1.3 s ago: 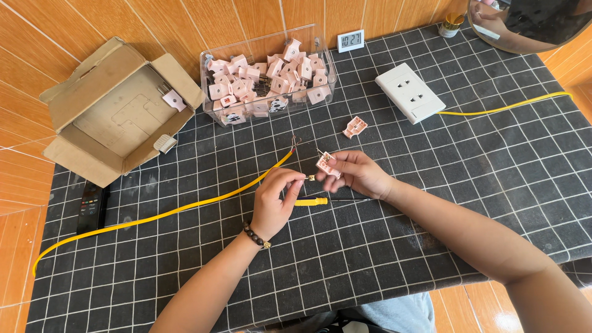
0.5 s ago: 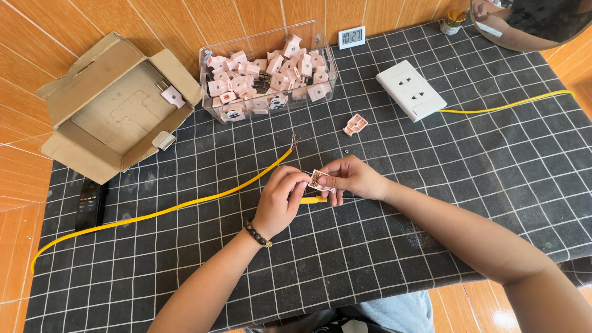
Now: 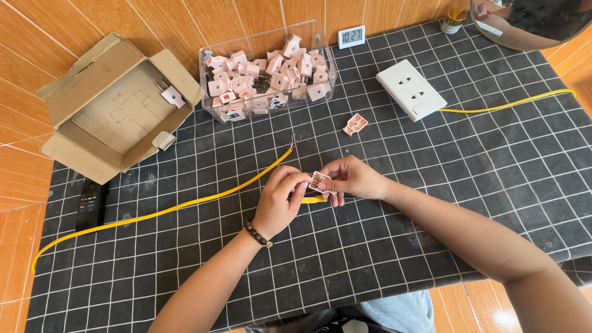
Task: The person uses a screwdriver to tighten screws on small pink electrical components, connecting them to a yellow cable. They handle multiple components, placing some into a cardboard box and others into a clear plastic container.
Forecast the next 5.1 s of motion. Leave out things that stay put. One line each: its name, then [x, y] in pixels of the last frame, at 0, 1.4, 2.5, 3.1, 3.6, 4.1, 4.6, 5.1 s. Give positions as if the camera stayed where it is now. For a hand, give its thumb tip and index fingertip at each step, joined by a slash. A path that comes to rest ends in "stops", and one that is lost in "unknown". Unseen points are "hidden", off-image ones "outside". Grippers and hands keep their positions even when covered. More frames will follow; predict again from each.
pink plug body with prongs: [321, 182] [355, 134] [346, 140] [344, 141] [341, 144] stops
yellow-handled screwdriver: [321, 199] [321, 197] [300, 174] [296, 173] stops
brass plug prong: [314, 182] [353, 127] [342, 133] [338, 134] [336, 138] stops
left hand: [305, 180]/[311, 181] [308, 203]/[321, 194] [299, 179]/[299, 167] [298, 178]/[294, 168] [293, 176]/[293, 170] [294, 174]/[295, 166] [290, 172]/[291, 159] [296, 174]/[296, 160]
right hand: [316, 189]/[314, 190] [351, 131]/[349, 131] [341, 139]/[342, 140] [338, 143]/[340, 142] [336, 146]/[338, 144] [338, 147]/[343, 143] stops

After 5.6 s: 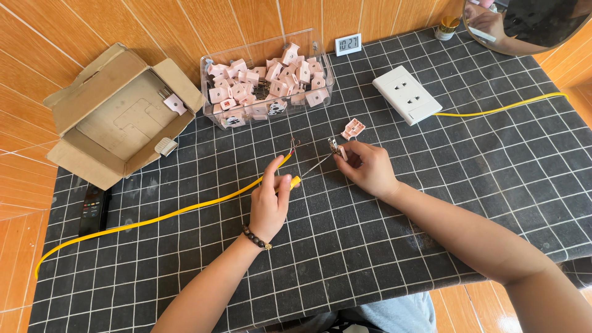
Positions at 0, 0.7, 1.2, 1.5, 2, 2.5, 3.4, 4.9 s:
pink plug body with prongs: [339, 151] [340, 151] [340, 152] [351, 135] [356, 129] [347, 141] [335, 168] [321, 179]
pink plug cover: [352, 130] [352, 130] [352, 130] [352, 130] [346, 138] [331, 152] [315, 183] [316, 177]
left hand: [288, 179]/[284, 158] [290, 179]/[291, 168] [296, 183]/[304, 177] [294, 177]/[298, 171] [298, 184]/[301, 177] [307, 185]/[303, 166] [320, 197]/[308, 172] [318, 193]/[317, 178]
right hand: [338, 157]/[341, 152] [338, 159]/[342, 154] [339, 158]/[342, 155] [348, 138]/[354, 139] [355, 128]/[348, 128] [346, 142]/[330, 142] [334, 164]/[321, 167] [317, 186]/[308, 177]

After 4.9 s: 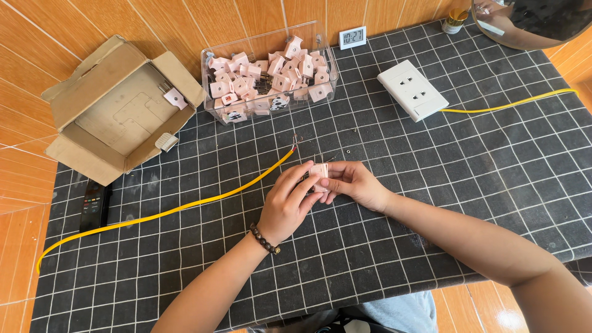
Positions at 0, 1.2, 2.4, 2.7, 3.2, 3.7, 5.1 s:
pink plug body with prongs: [323, 177] [324, 179] [319, 198] [327, 209] [323, 198] [321, 194] [323, 191]
pink plug cover: [318, 175] [319, 178] [317, 197] [326, 209] [322, 198] [320, 195] [321, 191]
small dark screw: [352, 130] [352, 130] [352, 130] [352, 130] [341, 146] [318, 191] [320, 191]
left hand: [320, 190]/[319, 175] [320, 191]/[318, 178] [310, 184]/[304, 198] [323, 197]/[315, 208] [315, 184]/[312, 200] [314, 180]/[313, 195] [315, 180]/[314, 195]
right hand: [318, 183]/[309, 174] [327, 167]/[310, 174] [321, 200]/[309, 174] [355, 129]/[356, 115] [341, 147]/[340, 141] [321, 190]/[317, 187] [314, 200]/[311, 179]

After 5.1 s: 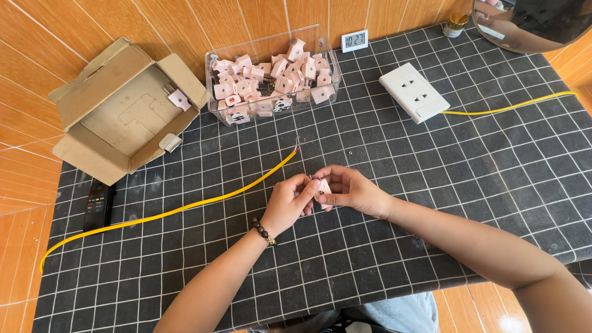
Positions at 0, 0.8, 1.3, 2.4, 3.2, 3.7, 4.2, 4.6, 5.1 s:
right hand: [317, 202]/[313, 181] [319, 201]/[313, 184] [319, 200]/[313, 184] [326, 184]/[322, 164] [355, 170]/[346, 166] [360, 164]/[348, 159] [360, 164]/[357, 163] [356, 156]/[358, 156] [327, 195]/[323, 201]

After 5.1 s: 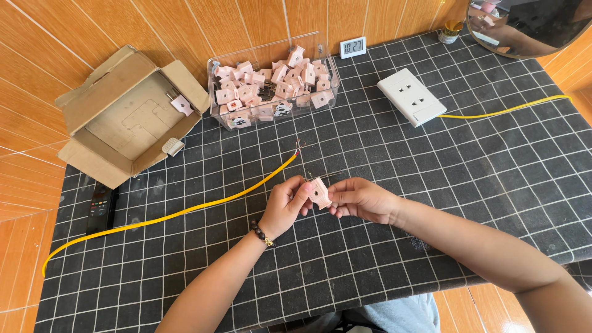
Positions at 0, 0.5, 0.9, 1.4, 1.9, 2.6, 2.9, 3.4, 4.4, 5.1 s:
pink plug body with prongs: [321, 192] [320, 189] [318, 188] [317, 187] [318, 188] [327, 202] [326, 203] [319, 191] [349, 140] [346, 142]
pink plug cover: [318, 193] [318, 189] [317, 189] [316, 188] [317, 189] [324, 203] [325, 204] [317, 192] [349, 144] [345, 146]
yellow-handled screwdriver: [310, 180] [310, 180] [310, 180] [310, 180] [310, 180] [310, 180] [310, 180] [310, 180] [300, 171] [299, 176]
small dark screw: [316, 193] [316, 189] [315, 189] [314, 188] [316, 189] [323, 203] [323, 205] [318, 193] [349, 146] [345, 149]
left hand: [310, 183]/[311, 198] [309, 181]/[309, 194] [309, 182]/[309, 193] [307, 180]/[308, 192] [309, 182]/[309, 193] [318, 194]/[315, 203] [318, 194]/[315, 205] [311, 184]/[309, 195] [303, 184]/[303, 171] [301, 185]/[304, 177]
right hand: [327, 198]/[323, 203] [331, 181]/[316, 182] [352, 164]/[336, 159] [344, 200]/[337, 199] [343, 194]/[345, 193] [324, 202]/[322, 206] [323, 200]/[319, 204] [322, 203]/[316, 193] [346, 152]/[347, 143] [342, 156]/[346, 147]

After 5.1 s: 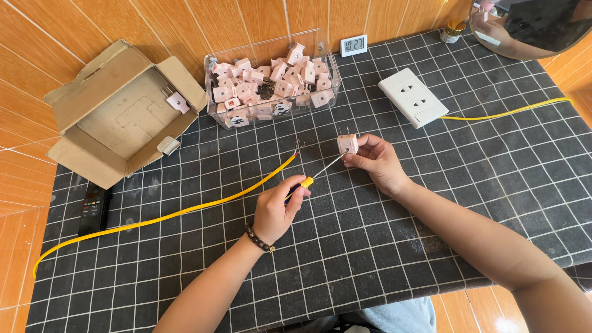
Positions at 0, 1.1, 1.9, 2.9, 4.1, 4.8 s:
pink plug body with prongs: [348, 142] [347, 153] [348, 153] [348, 152] [348, 151] [348, 156]
left hand: [301, 187]/[305, 178] [300, 179]/[302, 168] [296, 180]/[293, 161] [299, 179]/[294, 160] [294, 179]/[293, 162] [301, 189]/[306, 173]

